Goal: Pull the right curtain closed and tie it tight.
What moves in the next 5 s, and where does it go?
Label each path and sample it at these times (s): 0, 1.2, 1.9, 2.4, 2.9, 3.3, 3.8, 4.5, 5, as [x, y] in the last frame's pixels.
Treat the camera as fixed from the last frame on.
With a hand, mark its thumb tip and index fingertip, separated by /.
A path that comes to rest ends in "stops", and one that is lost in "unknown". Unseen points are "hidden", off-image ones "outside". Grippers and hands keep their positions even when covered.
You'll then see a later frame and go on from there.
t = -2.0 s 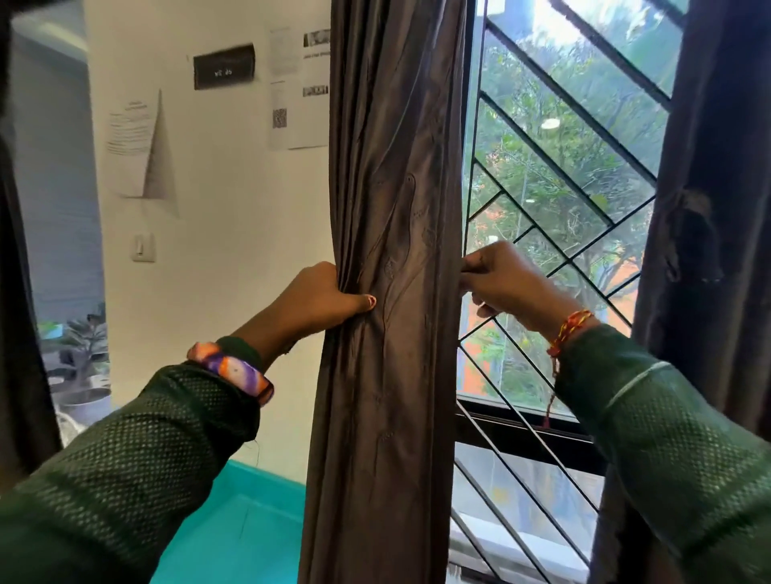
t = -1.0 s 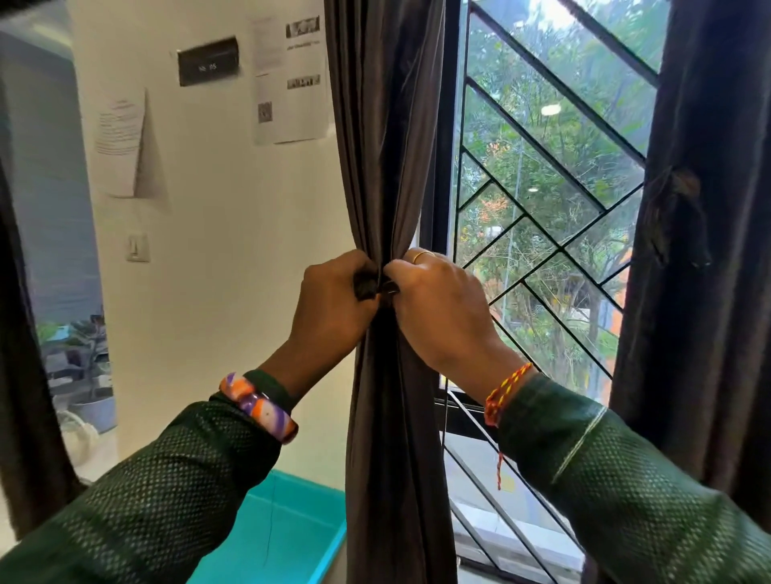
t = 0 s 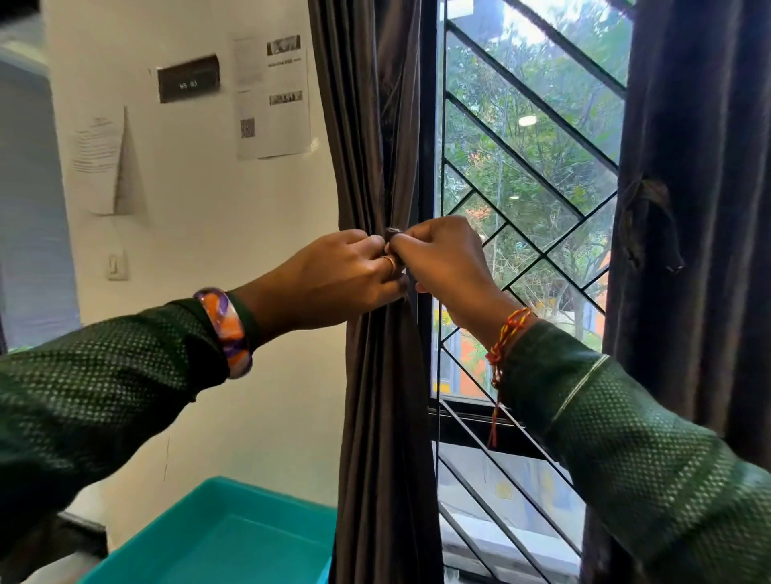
dark brown curtain: [383, 283] [343, 263] [336, 257] [338, 287] [353, 285] [331, 287] [369, 22] stops
brown fabric curtain tie: [393, 241] [358, 240] [341, 223] [330, 272] [338, 268] [309, 276] [333, 280] hidden hidden
left hand: [382, 275]/[387, 281] [334, 271]/[316, 260] [315, 234]/[309, 208] [332, 266]/[330, 277] [347, 252]/[337, 282] [282, 253]/[286, 262] [299, 206]/[292, 202] outside outside
right hand: [393, 232]/[401, 267] [363, 232]/[360, 247] [331, 213]/[329, 226] [331, 258]/[333, 273] [334, 287]/[347, 263] [341, 293]/[358, 270] [351, 225]/[347, 226] outside outside

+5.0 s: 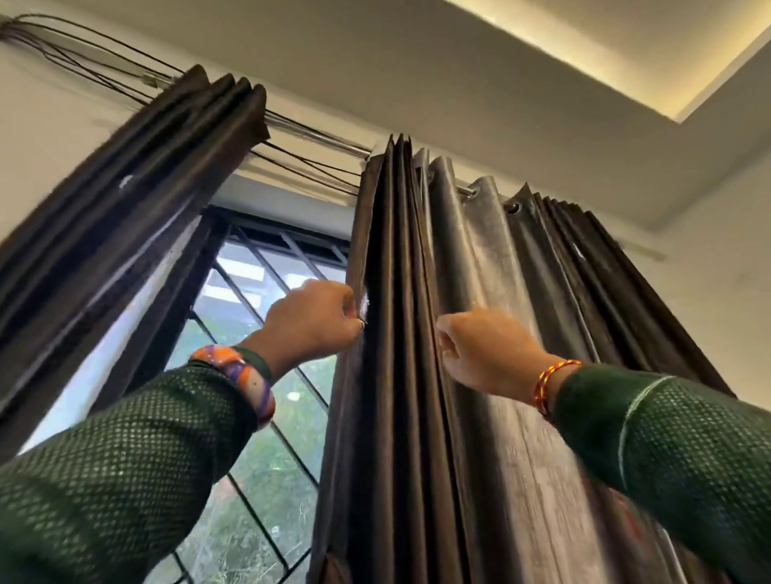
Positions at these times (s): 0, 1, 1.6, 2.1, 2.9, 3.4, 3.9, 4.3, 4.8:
dark brown curtain: [392, 373] [375, 406] [444, 393] [530, 386] [530, 386] [462, 400] [380, 399] [326, 403] [232, 379]
silver-grey curtain: [506, 385] [482, 400] [524, 389] [598, 380] [623, 398] [534, 298] stops
left hand: [358, 319]/[348, 324] [366, 363]/[352, 351] [460, 355]/[461, 327] [560, 373]/[556, 353] [570, 378]/[567, 359] [447, 323]/[432, 293] [365, 380]/[354, 367] [309, 370]/[305, 362] [229, 330]/[214, 315]
right hand: [447, 343]/[444, 346] [387, 380]/[387, 379] [516, 373]/[507, 356] [613, 352]/[613, 344] [613, 370]/[607, 352] [488, 339]/[487, 330] [387, 355]/[397, 339] [332, 340]/[334, 324] unknown

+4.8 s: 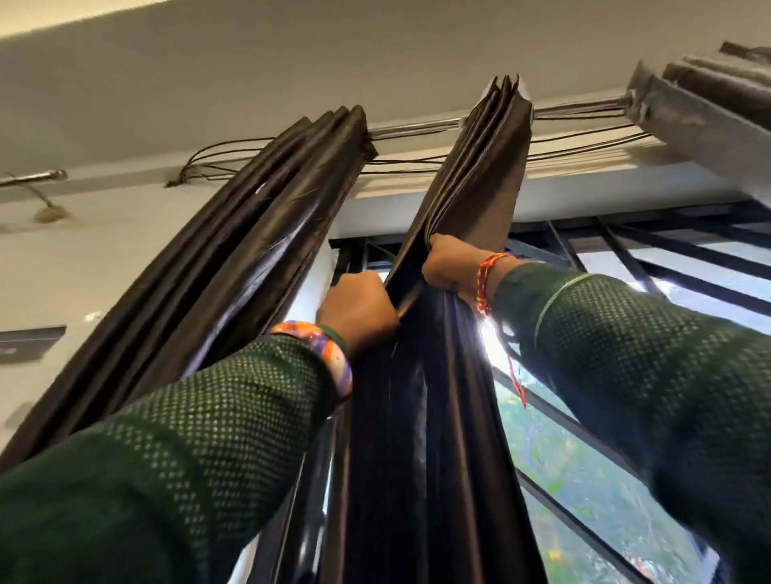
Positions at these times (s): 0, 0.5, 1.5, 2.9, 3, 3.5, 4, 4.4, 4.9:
dark brown curtain: [434, 343] [312, 300] [532, 358] hidden hidden hidden hidden hidden hidden
left hand: [400, 308]/[377, 296] [312, 296]/[294, 279] [466, 476]/[466, 512] unknown

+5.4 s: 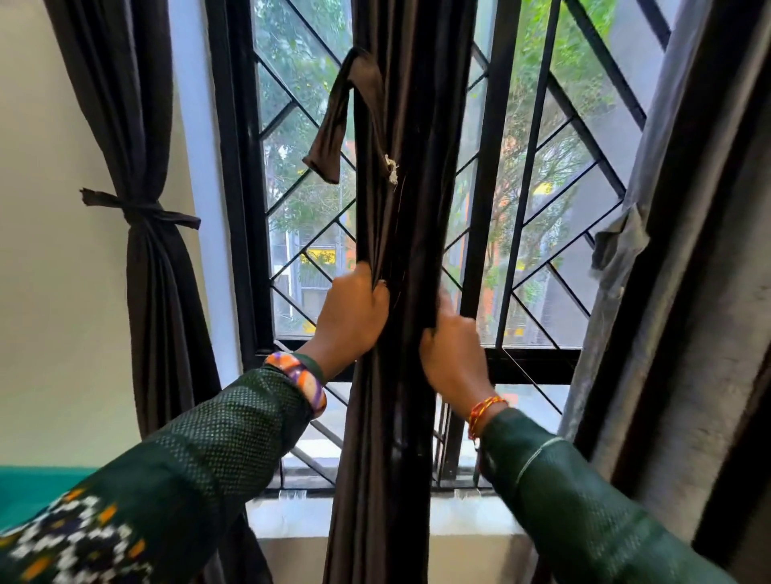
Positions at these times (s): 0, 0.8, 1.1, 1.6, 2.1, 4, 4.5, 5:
dark brown curtain: [400, 283] [397, 295] [399, 277] [442, 181] [435, 154] [411, 64] [483, 96] [512, 58]
brown fabric curtain tie: [353, 102] [353, 102] [353, 102] [409, 119] [412, 79] [347, 93] [475, 102] [560, 35]
left hand: [378, 274]/[371, 285] [389, 289]/[351, 229] [407, 293]/[401, 280] [444, 168]/[425, 192] [436, 93]/[425, 13] [353, 24]/[343, 30] [475, 38]/[453, 38] [522, 48]/[529, 38]
right hand: [435, 327]/[437, 270] [385, 470]/[393, 391] [392, 300]/[414, 275] [440, 144]/[437, 118] [450, 141]/[431, 100] [422, 13]/[421, 54] [536, 64]/[539, 57] outside

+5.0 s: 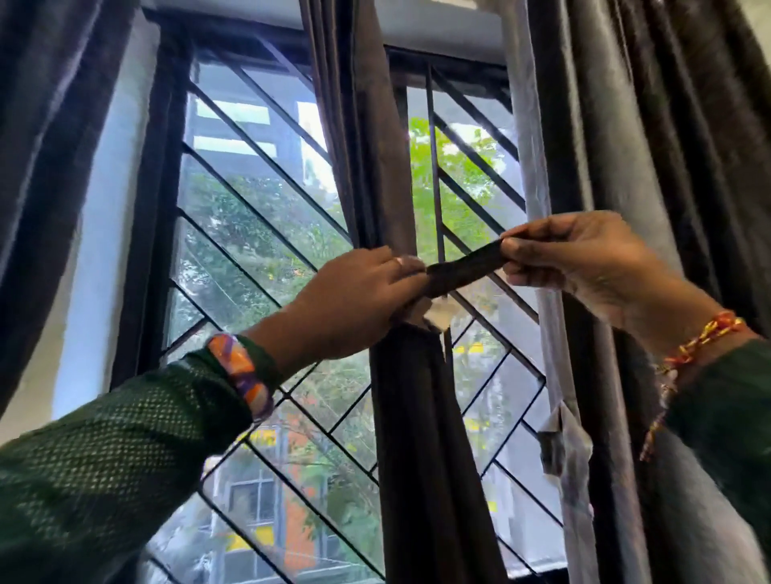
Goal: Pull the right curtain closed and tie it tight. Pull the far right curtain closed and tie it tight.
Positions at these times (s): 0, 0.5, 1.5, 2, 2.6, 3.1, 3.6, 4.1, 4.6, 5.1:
dark brown curtain: [398, 307] [313, 283] [202, 260] [214, 294] [224, 301] [213, 294] [301, 74] stops
brown fabric curtain tie: [440, 279] [408, 242] [341, 231] [334, 295] [350, 288] [323, 307] [358, 312] hidden hidden hidden
left hand: [405, 298]/[412, 285] [424, 246]/[395, 252] [334, 227]/[332, 207] [333, 280]/[324, 295] [313, 243]/[331, 269] [250, 268]/[266, 290] [353, 170]/[344, 177] [491, 87]/[468, 100] [657, 97]/[642, 104] [638, 132]/[602, 117]
right hand: [505, 254]/[500, 246] [423, 212]/[401, 202] [341, 209]/[329, 219] [339, 282]/[325, 298] [353, 304]/[358, 309] [343, 330]/[343, 339] [405, 197]/[392, 200] [540, 81]/[523, 80] [738, 85]/[725, 79] [710, 176]/[690, 171]

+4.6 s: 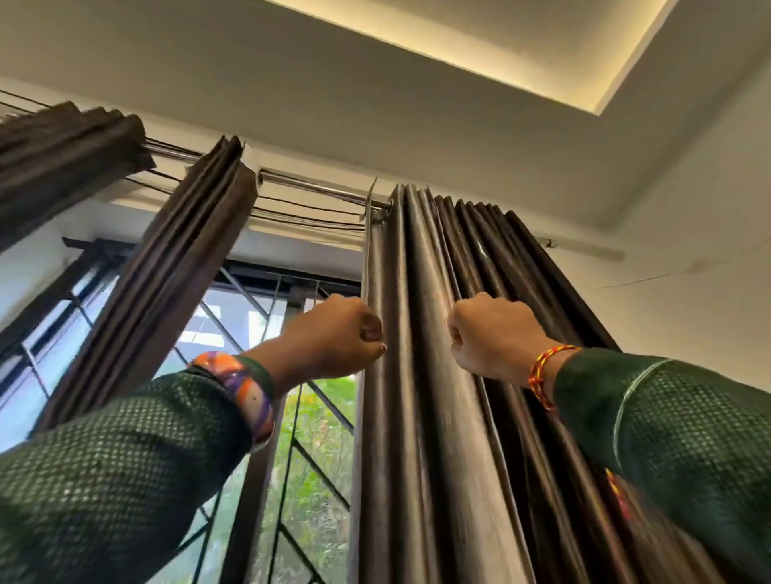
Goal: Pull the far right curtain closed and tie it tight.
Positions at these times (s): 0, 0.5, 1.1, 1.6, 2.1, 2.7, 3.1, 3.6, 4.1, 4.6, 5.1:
silver-grey curtain: [428, 385] [428, 385] [428, 417] [432, 420] [329, 405] [207, 379] [260, 402] [332, 391] [355, 385] [342, 378] [377, 371]
left hand: [383, 340]/[380, 344] [433, 360]/[404, 344] [428, 419]/[394, 412] [423, 409]/[422, 416] [297, 378]/[295, 369] [155, 360]/[154, 351] [251, 396]/[233, 391] [276, 400]/[299, 401] [284, 376]/[287, 375] [261, 414]/[280, 420] [306, 365]/[319, 370]
right hand: [457, 332]/[455, 325] [522, 403]/[510, 396] [480, 433]/[483, 420] [444, 414]/[445, 397] [348, 392]/[352, 373] [215, 376]/[226, 359] [253, 406]/[284, 376] [272, 358]/[311, 347] [337, 362]/[357, 339] [302, 368]/[304, 356] [407, 325]/[411, 324]

